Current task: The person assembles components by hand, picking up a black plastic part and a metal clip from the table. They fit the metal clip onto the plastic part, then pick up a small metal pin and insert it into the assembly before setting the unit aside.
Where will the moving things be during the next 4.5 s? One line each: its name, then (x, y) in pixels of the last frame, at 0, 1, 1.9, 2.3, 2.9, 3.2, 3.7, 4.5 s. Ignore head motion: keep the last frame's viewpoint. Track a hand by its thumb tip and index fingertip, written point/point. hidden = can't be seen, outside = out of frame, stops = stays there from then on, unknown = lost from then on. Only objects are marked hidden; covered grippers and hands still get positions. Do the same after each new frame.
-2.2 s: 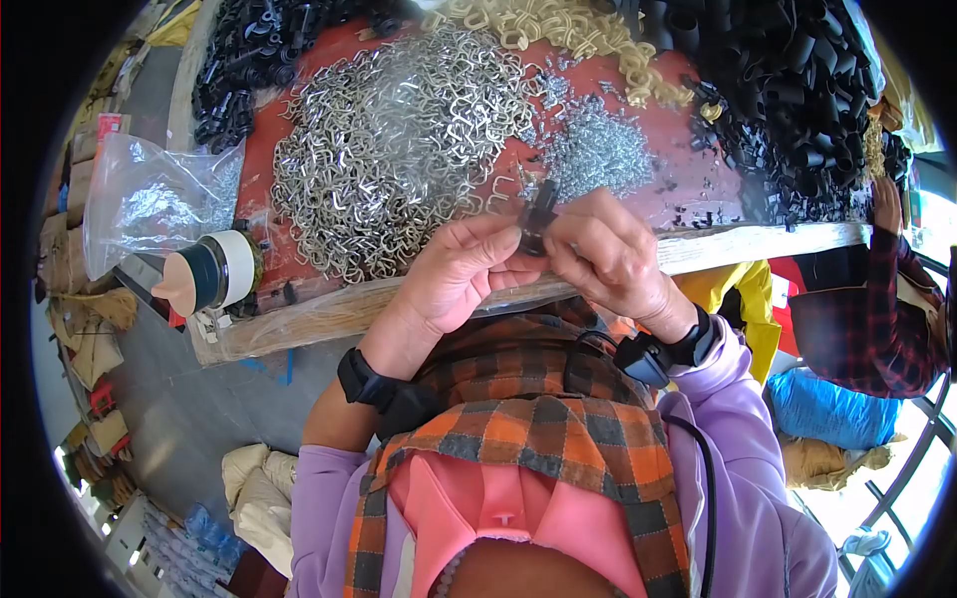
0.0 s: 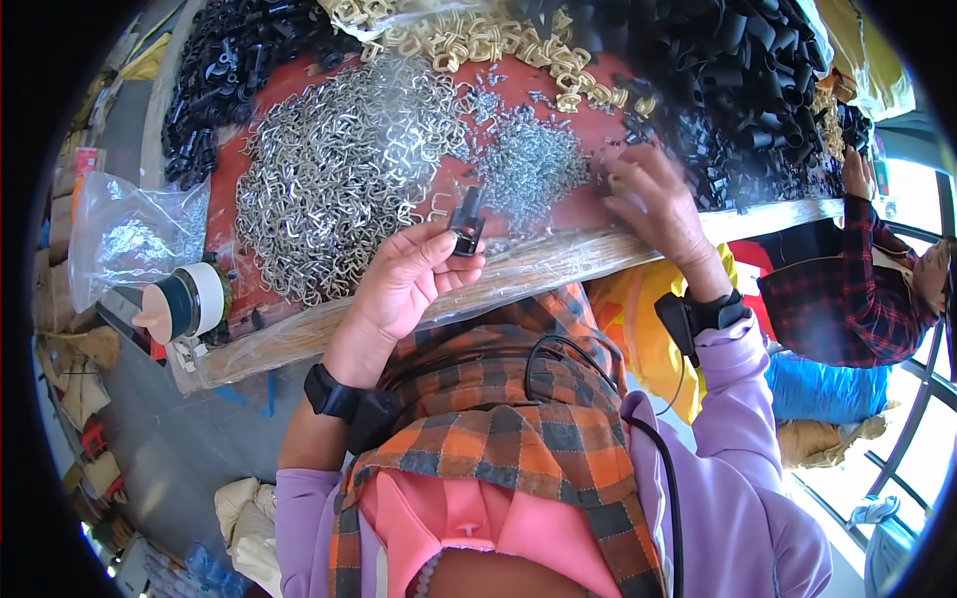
black plastic stem part: (468, 223) (475, 211) (472, 215) (475, 211) (488, 211) (479, 234) stops
beige plastic clip: (615, 182) (477, 233) (470, 228) (473, 227) (486, 224) (484, 232) (481, 246) (482, 240)
left hand: (442, 237)/(463, 225) (450, 236)/(469, 223) (454, 230)/(474, 227) (453, 223)/(475, 219) (471, 227)/(486, 218) (465, 234)/(481, 232) (461, 235)/(478, 243) (462, 230)/(479, 229)
right hand: (621, 187)/(626, 164) (496, 223)/(492, 228) (645, 138)/(639, 124) (598, 187)/(587, 176) (500, 229)/(504, 219) (490, 236)/(490, 214) (641, 131)/(650, 116) (762, 130)/(747, 110)

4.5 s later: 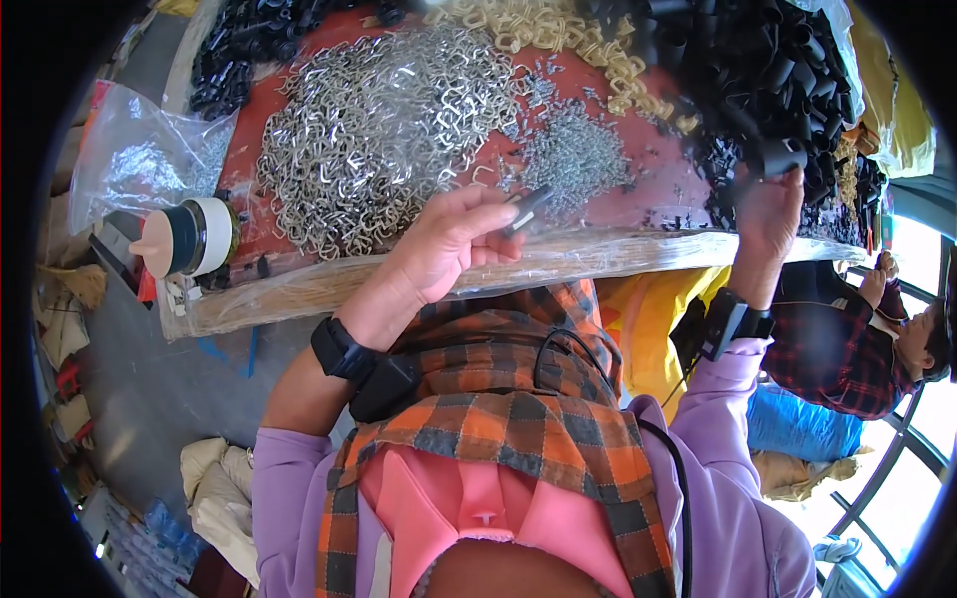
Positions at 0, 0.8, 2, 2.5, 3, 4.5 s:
black plastic stem part: (525, 209) (529, 238) (529, 236) (521, 240) hidden hidden
black tubular handle with strap: (776, 155) (581, 246) (576, 253) (563, 250) (542, 270) (632, 263)
left hand: (506, 205)/(518, 209) (525, 237)/(533, 227) (530, 235)/(538, 227) (526, 233)/(535, 225) (530, 220)/(539, 205) (510, 187)/(524, 187)
right hand: (793, 167)/(781, 146) (607, 189)/(572, 219) (606, 203)/(572, 227) (597, 201)/(563, 202) (514, 302)/(520, 194) (660, 251)/(638, 225)

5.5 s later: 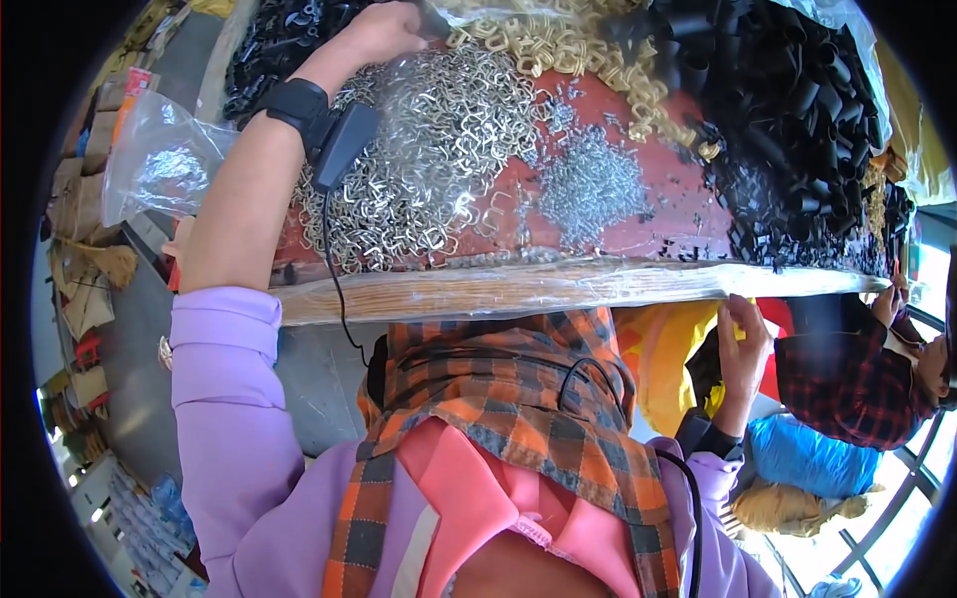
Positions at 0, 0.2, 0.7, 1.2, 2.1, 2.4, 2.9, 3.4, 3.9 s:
black plastic stem part: (431, 22) (432, 21) (426, 79) (496, 216) (524, 251) (526, 260) (515, 244) (533, 252) (551, 254)
left hand: (416, 39)/(420, 19) (424, 37)/(419, 19) (446, 95)/(447, 65) (468, 196)/(502, 190) (554, 273)/(551, 261) (557, 270)/(555, 264) (546, 255)/(546, 254) (528, 252)/(553, 244) (531, 260)/(553, 253)
right hand: (727, 312)/(734, 300) (684, 273)/(688, 260) (614, 250)/(616, 242) (616, 238)/(620, 230) (571, 259)/(566, 257) (569, 261)/(566, 253) (560, 265)/(559, 258) (563, 276)/(569, 266) (557, 281)/(555, 273)

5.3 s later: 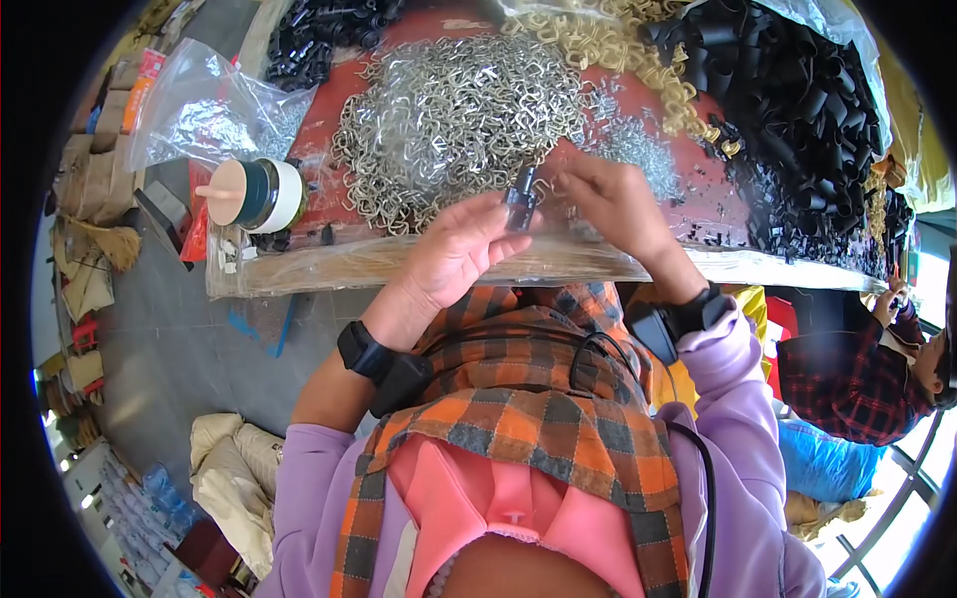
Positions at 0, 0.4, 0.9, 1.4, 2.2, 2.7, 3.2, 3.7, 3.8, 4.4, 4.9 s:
black plastic stem part: (520, 199) (544, 209) (555, 196) (553, 193) (550, 196) (563, 201) (574, 217) (578, 216) (578, 221) (573, 218) (578, 208)
left hand: (501, 209)/(522, 200) (521, 221)/(544, 204) (535, 217)/(552, 193) (533, 212)/(550, 196) (531, 210)/(546, 197) (544, 217)/(557, 197) (548, 223)/(564, 212) (557, 231)/(573, 223) (558, 233)/(574, 223) (560, 229)/(571, 225) (562, 222)/(572, 214)
right hand: (566, 188)/(567, 189) (567, 222)/(561, 209) (561, 247)/(558, 219) (551, 244)/(555, 205) (583, 225)/(586, 211) (603, 213)/(598, 213) (595, 238)/(596, 228) (589, 248)/(600, 238) (588, 247)/(604, 237) (733, 161)/(738, 151) (653, 188)/(640, 187)

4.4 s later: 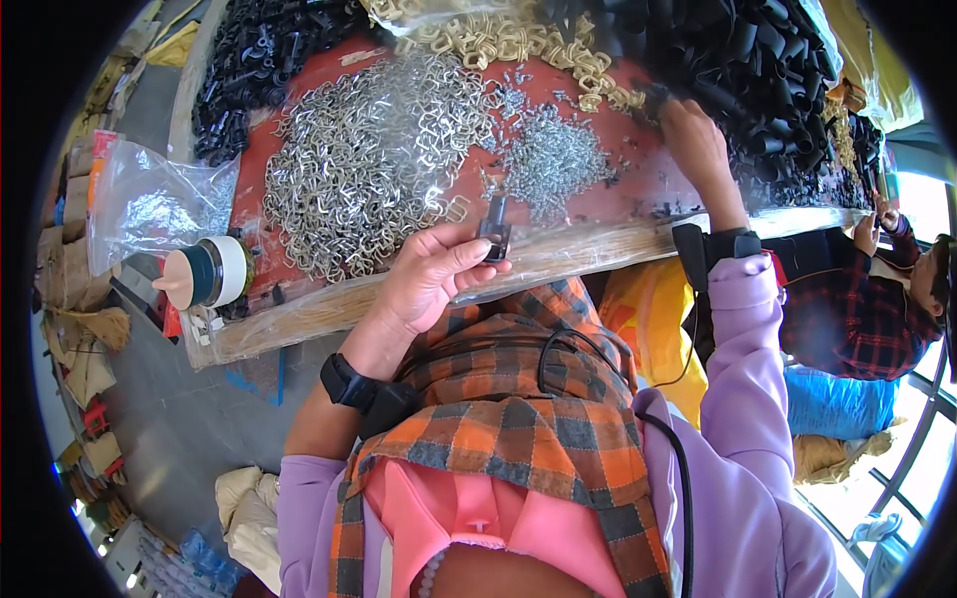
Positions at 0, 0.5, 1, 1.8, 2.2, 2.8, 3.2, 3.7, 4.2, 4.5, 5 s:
black plastic stem part: (493, 229) (496, 217) (494, 211) (494, 222) (496, 213) (496, 232) (495, 243) (509, 228) (496, 247) stops
beige plastic clip: hidden (553, 177) (500, 229) (494, 233) (498, 227) (494, 243) (492, 254) (505, 243) (495, 240) hidden hidden
black tubular handle: hidden hidden hidden hidden hidden hidden hidden (729, 107) (549, 248) (554, 252) (549, 256)
left hand: (481, 244)/(494, 236) (481, 236)/(493, 224) (478, 232)/(492, 222) (479, 231)/(495, 231) (482, 229)/(494, 220) (478, 239)/(493, 237) (478, 243)/(494, 247) (489, 238)/(500, 223) (497, 248)/(508, 238) (507, 253)/(514, 243) (508, 254)/(518, 241)
right hand: (668, 122)/(671, 109) (569, 177)/(557, 179) (508, 219)/(503, 222) (617, 166)/(616, 155) (535, 211)/(526, 195) (492, 256)/(499, 227) (664, 131)/(668, 119) (724, 115)/(739, 94) (545, 272)/(544, 225) (541, 278)/(545, 242) (534, 286)/(540, 253)

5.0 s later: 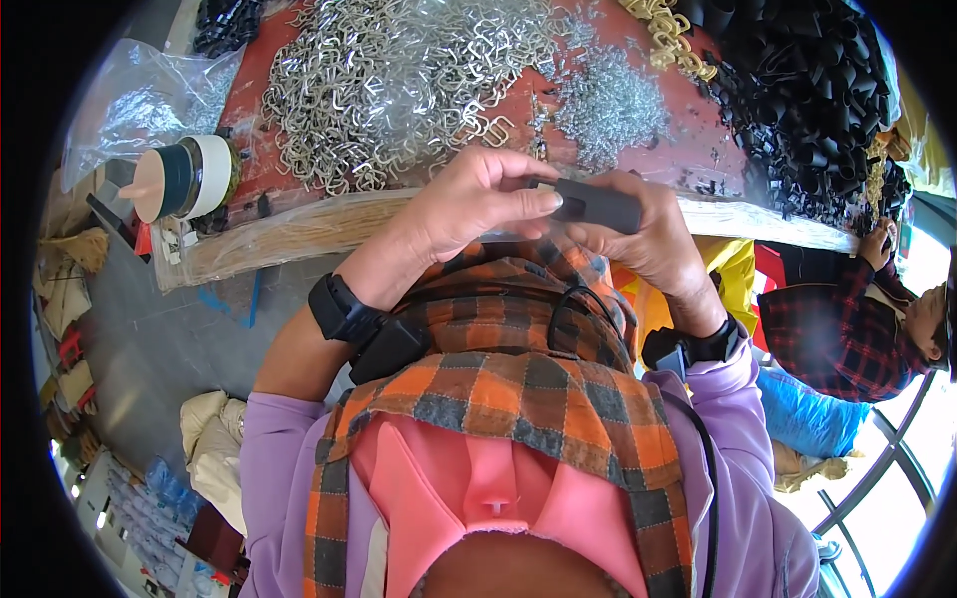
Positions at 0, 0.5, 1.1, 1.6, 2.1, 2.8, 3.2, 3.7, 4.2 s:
black plastic stem part: hidden hidden hidden hidden hidden outside outside (455, 90) (479, 169)
left hand: (553, 194)/(560, 181) (552, 198)/(558, 155) (552, 196)/(546, 139) outside outside outside outside (438, 56)/(478, 46) (455, 154)/(490, 150)
right hand: (574, 235)/(582, 201) (574, 278)/(546, 168) (758, 273)/(764, 269) (716, 302)/(727, 305) (754, 291)/(767, 287) (739, 287)/(747, 283) (734, 287)/(740, 284) (712, 219)/(719, 211) (587, 162)/(584, 153)

